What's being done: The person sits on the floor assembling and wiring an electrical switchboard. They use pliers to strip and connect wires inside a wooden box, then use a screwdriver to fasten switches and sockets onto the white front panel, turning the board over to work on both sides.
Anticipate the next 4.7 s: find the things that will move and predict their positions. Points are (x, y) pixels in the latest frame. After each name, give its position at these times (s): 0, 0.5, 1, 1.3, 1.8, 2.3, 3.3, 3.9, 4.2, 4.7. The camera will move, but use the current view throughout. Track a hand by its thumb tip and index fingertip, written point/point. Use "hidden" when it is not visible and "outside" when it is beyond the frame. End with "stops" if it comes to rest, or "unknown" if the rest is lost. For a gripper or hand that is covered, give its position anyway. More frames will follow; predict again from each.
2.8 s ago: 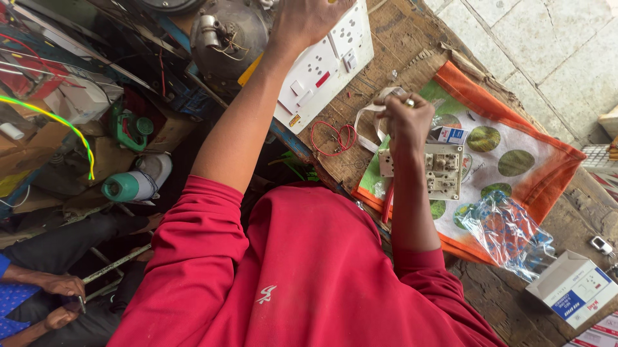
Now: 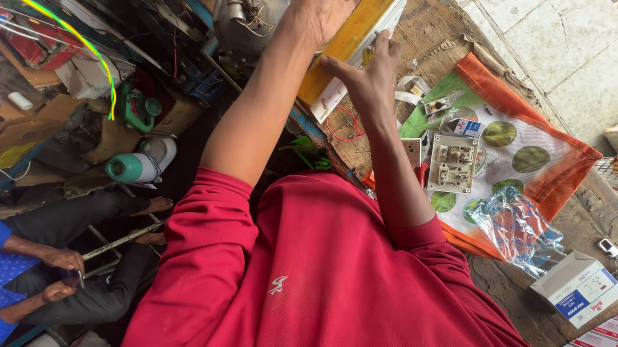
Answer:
wooden switchboard box with white front panel: (352, 46) (385, 59) (410, 58) (397, 65) (376, 67) (380, 69) (377, 70) (374, 66) stops
right hand: (320, 58)/(387, 30) (369, 67)/(399, 53) (440, 67)/(439, 55) (428, 82)/(423, 57) (404, 87)/(406, 56) (407, 91)/(410, 60) (401, 92)/(407, 62) (398, 88)/(403, 61) (398, 88)/(405, 59) (393, 86)/(402, 56)

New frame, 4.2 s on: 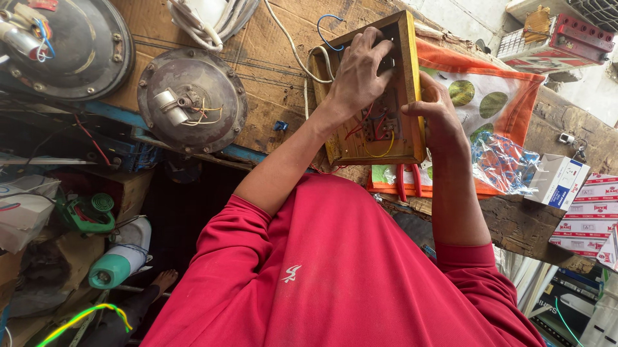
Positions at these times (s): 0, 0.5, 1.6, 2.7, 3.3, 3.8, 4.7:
wooden switchboard box with white front panel: (374, 93) (371, 93) (370, 94) (315, 113) (291, 129) (295, 122) (281, 116)
small yellow screwdriver: hidden hidden hidden (375, 111) hidden hidden (314, 76)
left hand: (387, 72)/(390, 44) (392, 71)/(387, 41) (388, 72)/(387, 41) (319, 94)/(277, 72) (275, 109)/(241, 82) (287, 98)/(237, 70) (274, 104)/(233, 78)
right hand: (410, 110)/(396, 75) (407, 111)/(395, 74) (405, 113)/(394, 75) (364, 126)/(350, 105) (342, 139)/(337, 134) (334, 141)/(329, 138) (293, 66)/(292, 64)

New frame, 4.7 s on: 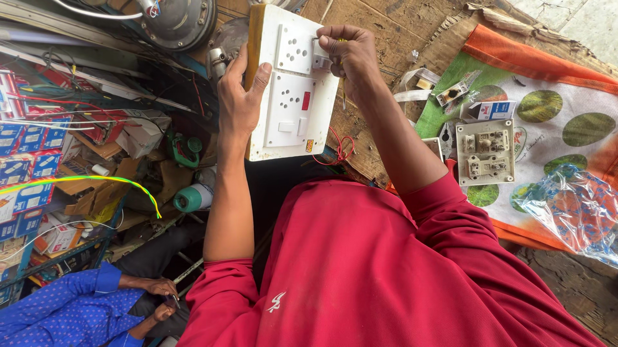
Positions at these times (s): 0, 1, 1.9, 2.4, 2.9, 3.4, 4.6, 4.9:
wooden switchboard box with white front panel: (293, 85) (329, 85) (325, 88) (350, 88) (377, 103) (377, 110) (371, 108) (369, 108)
small yellow screwdriver: (340, 53) (369, 76) hidden hidden hidden hidden hidden hidden
left hand: (270, 64)/(251, 39) (337, 100)/(303, 47) (362, 136)/(355, 134) (377, 194)/(376, 189) (350, 63)/(345, 60) (365, 54)/(361, 65) (355, 53)/(358, 58) (354, 59)/(353, 57)
right hand: (320, 40)/(319, 37) (364, 32)/(344, 43) (314, 38)/(319, 44) (365, 48)/(356, 43) (421, 88)/(401, 67) (420, 92)/(406, 75) (413, 89)/(398, 70) (411, 89)/(397, 68)

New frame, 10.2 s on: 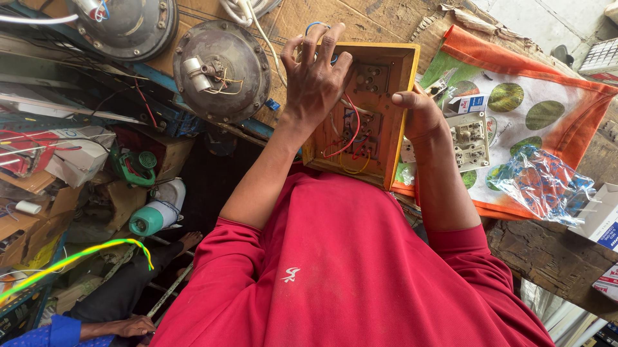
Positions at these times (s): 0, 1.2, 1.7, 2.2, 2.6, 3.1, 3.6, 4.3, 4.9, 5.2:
wooden switchboard box with white front panel: (358, 112) (357, 113) (357, 112) (356, 112) (356, 111) (351, 110) (341, 97) (315, 102) (332, 119) (321, 105)
small yellow screwdriver: hidden hidden hidden hidden hidden hidden (386, 100) (408, 102) (386, 93) (376, 90)
left hand: (341, 61)/(341, 63) (343, 59)/(340, 60) (344, 56)/(342, 55) (342, 58)/(341, 57) (344, 56)/(347, 50) (349, 73)/(354, 66) (394, 134)/(362, 61) (341, 92)/(291, 19) (346, 124)/(321, 20) (324, 113)/(301, 24)
right hand: (399, 97)/(379, 71) (396, 98)/(376, 73) (397, 97)/(377, 72) (396, 100)/(376, 71) (396, 99)/(376, 73) (393, 98)/(370, 72) (369, 59)/(364, 59) (387, 101)/(386, 92) (364, 92)/(364, 86) (371, 88)/(374, 86)

